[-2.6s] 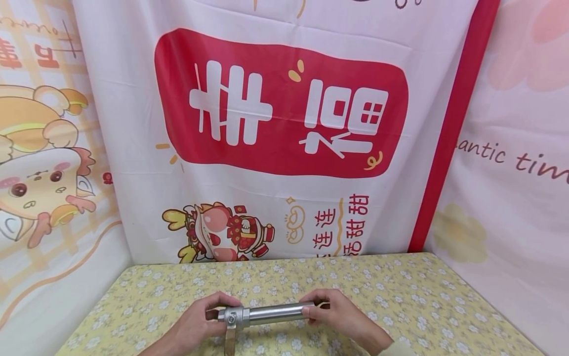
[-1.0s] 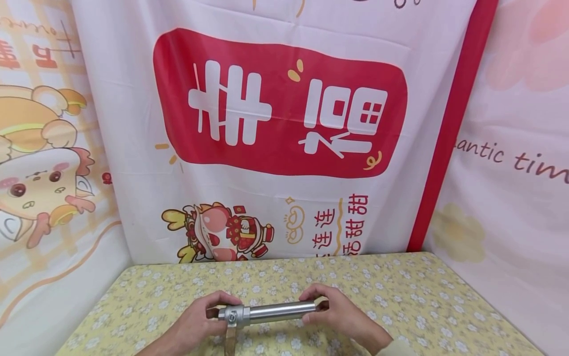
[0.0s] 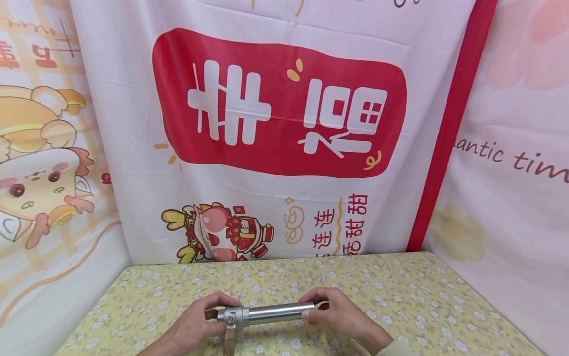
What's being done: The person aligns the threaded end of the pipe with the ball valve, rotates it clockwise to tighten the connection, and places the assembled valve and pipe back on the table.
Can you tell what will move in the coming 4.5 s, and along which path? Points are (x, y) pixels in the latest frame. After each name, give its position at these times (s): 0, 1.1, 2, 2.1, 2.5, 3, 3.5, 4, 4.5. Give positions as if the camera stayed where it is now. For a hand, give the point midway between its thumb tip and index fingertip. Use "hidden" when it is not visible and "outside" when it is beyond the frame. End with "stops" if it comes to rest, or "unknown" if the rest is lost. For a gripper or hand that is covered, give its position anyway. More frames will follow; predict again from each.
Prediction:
steel pipe: (281, 312) (281, 313) (280, 311) (281, 312) (281, 312) (281, 313) (284, 311) (285, 295) (290, 279)
metal ball valve with lever handle: (232, 319) (232, 321) (231, 319) (232, 320) (232, 320) (232, 322) (236, 318) (243, 303) (251, 284)
left hand: (233, 314) (233, 315) (232, 314) (232, 314) (232, 315) (232, 318) (234, 316) (242, 302) (251, 283)
right hand: (295, 308) (295, 307) (295, 307) (295, 307) (295, 308) (295, 310) (297, 309) (299, 294) (301, 277)

